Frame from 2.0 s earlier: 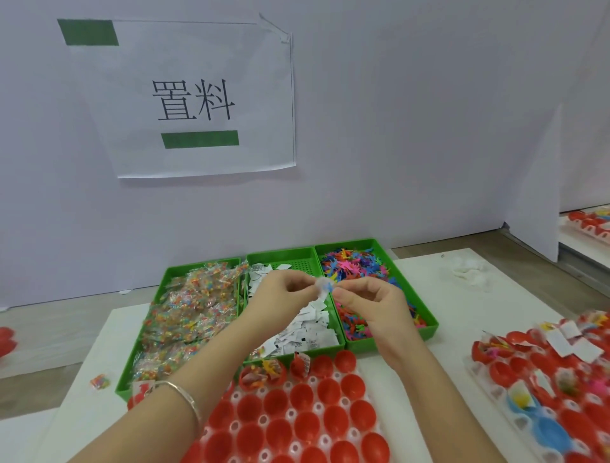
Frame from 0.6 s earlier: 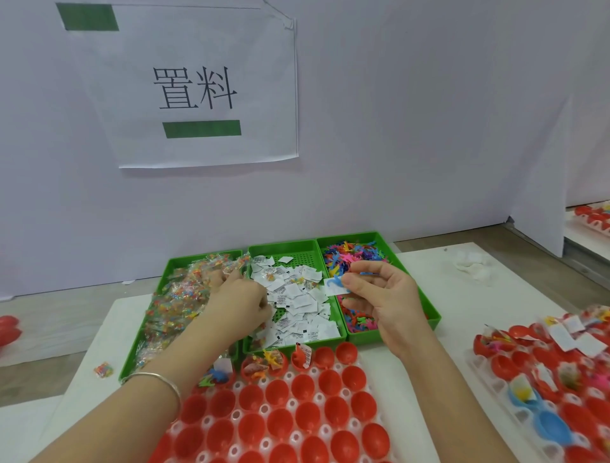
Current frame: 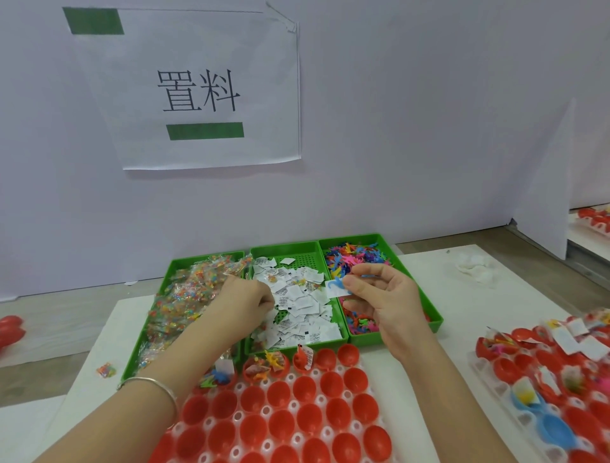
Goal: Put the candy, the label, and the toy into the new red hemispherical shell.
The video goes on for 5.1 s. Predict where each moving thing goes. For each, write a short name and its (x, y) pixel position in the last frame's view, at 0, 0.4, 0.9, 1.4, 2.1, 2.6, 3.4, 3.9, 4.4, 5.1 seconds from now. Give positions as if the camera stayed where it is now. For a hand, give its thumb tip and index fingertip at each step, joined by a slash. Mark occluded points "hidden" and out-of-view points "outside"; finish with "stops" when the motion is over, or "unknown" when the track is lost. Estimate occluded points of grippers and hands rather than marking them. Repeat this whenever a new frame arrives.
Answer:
blue plastic toy: (339, 284) (318, 288) (318, 294) (329, 286) (333, 345) (330, 350) (324, 357) stops
white paper label: (335, 290) (314, 295) (315, 299) (329, 294) (327, 359) (327, 357) stops
clear candy packet: (271, 303) (296, 279) (309, 284) (316, 296) hidden hidden hidden hidden hidden hidden
purple plastic toy: hidden hidden hidden hidden hidden hidden hidden (363, 298) (367, 270) (321, 286)
white paper label: hidden hidden hidden hidden hidden hidden hidden hidden (293, 288) (311, 277)
left hand: (266, 297)/(270, 308) (303, 280)/(302, 269) (315, 287)/(309, 272) (300, 318)/(304, 297) outside/(353, 368) (362, 459)/(350, 367) outside/(353, 369) (348, 426)/(349, 365) (300, 286)/(300, 277) (305, 274)/(307, 275)
right hand: (344, 282)/(351, 271) (325, 287)/(328, 274) (320, 289)/(324, 271) (333, 290)/(333, 279) (323, 352)/(317, 350) (325, 349)/(322, 355) (365, 302)/(369, 274) (361, 296)/(362, 294) (371, 271)/(370, 262) (327, 284)/(329, 275)

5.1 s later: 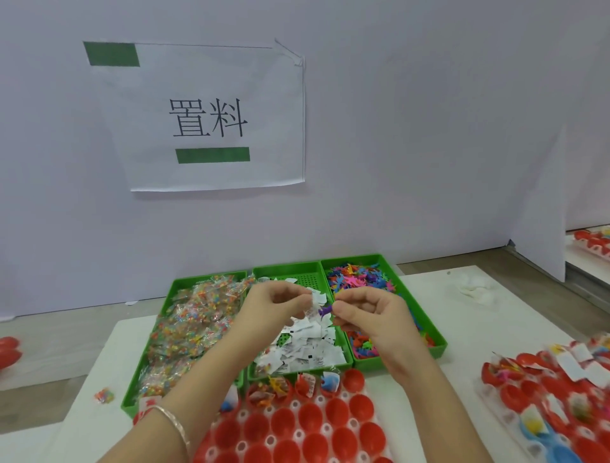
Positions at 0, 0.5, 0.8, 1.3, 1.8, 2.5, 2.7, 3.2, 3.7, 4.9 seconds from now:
purple plastic toy: (326, 309) (324, 295) (323, 284) (334, 280) (345, 276) (309, 294) (299, 305) (251, 337) (240, 349) (352, 372)
white paper label: (315, 300) (315, 291) (326, 275) (339, 272) (351, 269) (318, 285) (308, 294) (267, 323) (259, 333) (351, 358)
clear candy packet: hidden hidden hidden hidden hidden (203, 352) (204, 348) (233, 336) (235, 337) hidden
left hand: (310, 297)/(311, 298) (307, 288)/(305, 278) (320, 277)/(322, 270) (329, 282)/(325, 283) (216, 338)/(210, 345) (212, 353)/(208, 337) (211, 341)/(207, 340) (227, 341)/(236, 317) (233, 354)/(240, 340) (111, 403)/(111, 388)
right hand: (332, 308)/(334, 299) (335, 298)/(331, 289) (330, 292)/(320, 286) (333, 292)/(324, 286) (352, 282)/(344, 272) (321, 297)/(311, 287) (309, 304)/(301, 294) (255, 342)/(258, 322) (248, 349)/(247, 339) (348, 364)/(351, 356)

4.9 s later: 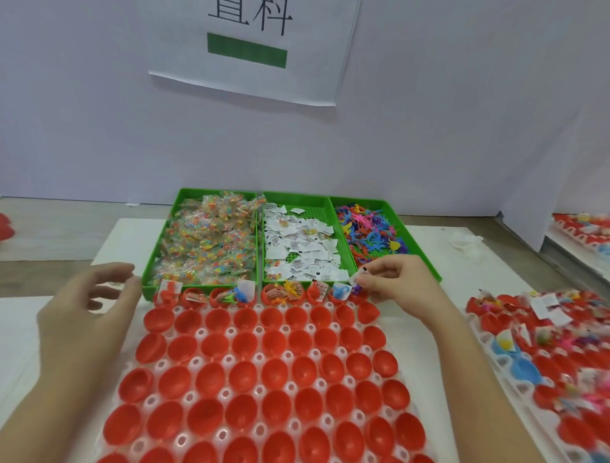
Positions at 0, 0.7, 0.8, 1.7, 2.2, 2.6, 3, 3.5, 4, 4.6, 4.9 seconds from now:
yellow plastic toy: hidden hidden hidden hidden hidden hidden hidden hidden (386, 239) (375, 204) (369, 201)
left hand: (133, 277)/(130, 265) (98, 292)/(116, 267) (102, 291)/(119, 268) (112, 288)/(127, 266) (115, 288)/(127, 266) (118, 288)/(131, 268) (123, 290)/(133, 268) (117, 285)/(127, 266) (204, 204)/(215, 193) (294, 238)/(289, 238) (297, 242)/(295, 235)
right hand: (356, 281)/(359, 275) (355, 277)/(355, 279) (355, 275)/(354, 278) (360, 305)/(353, 276) (355, 288)/(347, 279) (355, 300)/(344, 282) (361, 293)/(350, 265) (379, 266)/(377, 258) (383, 238)/(382, 238) (377, 202)/(376, 199) (371, 201)/(371, 197)

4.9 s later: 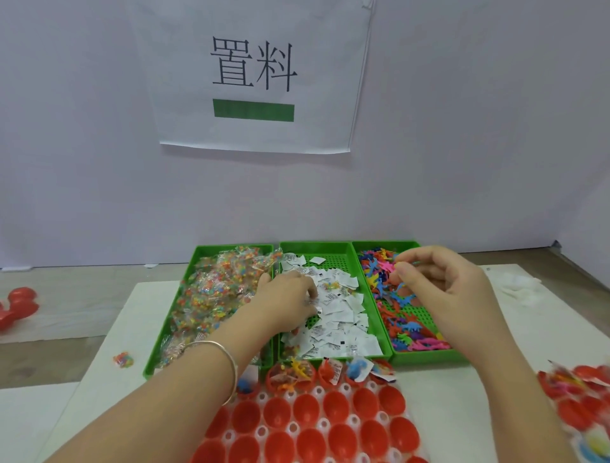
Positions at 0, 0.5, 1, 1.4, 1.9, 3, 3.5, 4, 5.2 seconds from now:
yellow plastic toy: (395, 266) (388, 266) (359, 281) (357, 277) (342, 278) (309, 322) (292, 318) (212, 418) (155, 441)
white paper label: hidden (313, 278) (348, 275) (354, 274) (339, 271) (311, 311) (291, 308) (192, 417) (127, 446)
clear candy packet: hidden hidden hidden hidden hidden (294, 307) (288, 307) (203, 412) (143, 439)
left hand: (318, 301)/(315, 292) (313, 282)/(304, 283) (355, 292)/(360, 293) (360, 269)/(366, 281) (333, 267)/(347, 266) (295, 294)/(297, 298) (281, 324)/(287, 295) outside/(126, 386) outside/(146, 417)
right hand: (398, 266)/(397, 263) (393, 264)/(391, 261) (369, 274)/(370, 263) (360, 281)/(363, 278) (347, 279)/(341, 274) (314, 320)/(312, 298) (296, 326)/(297, 319) (202, 413)/(187, 411) (125, 442)/(125, 437)

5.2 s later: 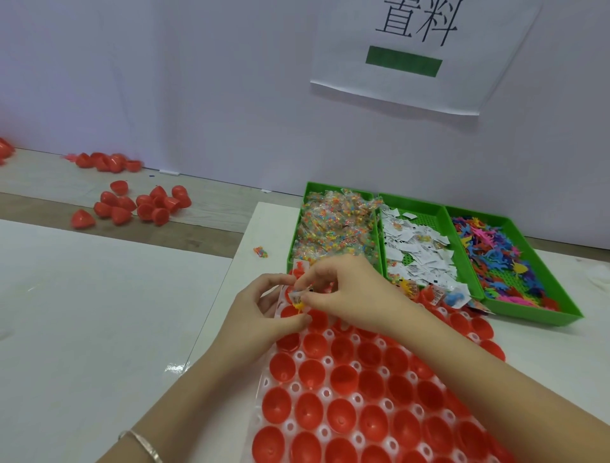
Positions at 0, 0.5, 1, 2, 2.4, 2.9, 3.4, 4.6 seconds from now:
white paper label: (296, 296) (292, 303) (284, 307) hidden hidden hidden hidden hidden
clear candy packet: (295, 300) (291, 307) (291, 310) stops
red plastic toy: hidden hidden hidden hidden (480, 270) (528, 259) (538, 246) (483, 245)
left hand: (307, 323)/(298, 286) (304, 324)/(300, 284) (303, 324)/(299, 287) (307, 215)/(318, 202) (380, 233)/(389, 224) (418, 267)/(409, 262) (403, 258)/(403, 259) (473, 244)/(482, 240)
right hand: (296, 293)/(294, 291) (291, 299)/(285, 300) (290, 305)/(281, 297) (476, 274)/(479, 261) (478, 277)/(484, 270) (529, 264)/(536, 254) (537, 250)/(552, 239) (504, 238)/(490, 233)

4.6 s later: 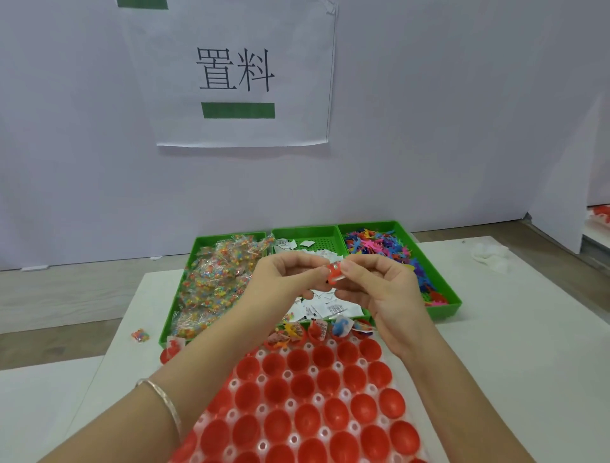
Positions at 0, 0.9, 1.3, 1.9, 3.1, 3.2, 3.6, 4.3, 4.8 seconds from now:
red plastic toy: (335, 273) (344, 267) (330, 272) (293, 295) (188, 408) (189, 409) hidden hidden (192, 405)
white paper label: (338, 277) (349, 272) (333, 280) (295, 300) (191, 403) hidden hidden hidden hidden
clear candy packet: hidden (286, 297) (317, 273) (293, 291) (186, 405) (188, 405) hidden hidden (191, 402)
left hand: (329, 272)/(332, 269) (294, 297)/(280, 296) (323, 282)/(317, 277) (289, 308)/(293, 293) (190, 436)/(154, 353) (193, 436)/(156, 353) (185, 446)/(158, 354) (187, 449)/(158, 352) (183, 416)/(161, 359)
right hand: (343, 264)/(341, 257) (354, 259)/(347, 250) (339, 267)/(331, 257) (287, 310)/(285, 283) (184, 401)/(169, 400) (186, 399)/(172, 397) (182, 403)/(173, 402) (180, 393)/(185, 396) (335, 248)/(327, 241)

